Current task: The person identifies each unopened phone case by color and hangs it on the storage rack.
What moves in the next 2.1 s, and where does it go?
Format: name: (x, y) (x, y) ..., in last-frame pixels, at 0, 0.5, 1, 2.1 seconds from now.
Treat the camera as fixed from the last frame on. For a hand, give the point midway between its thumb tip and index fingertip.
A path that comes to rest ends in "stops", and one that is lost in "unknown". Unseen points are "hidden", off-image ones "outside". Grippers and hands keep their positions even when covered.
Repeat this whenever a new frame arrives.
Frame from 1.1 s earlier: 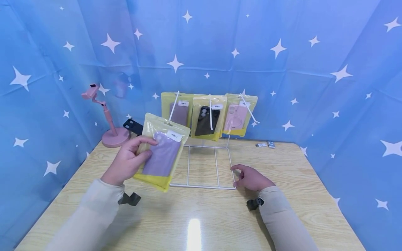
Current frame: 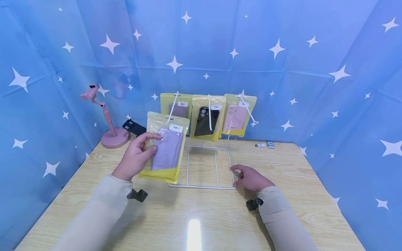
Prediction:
purple phone case in yellow packaging: (165, 147) (167, 141) (170, 135) hidden
left hand: (163, 142) (167, 137) (170, 131) unknown

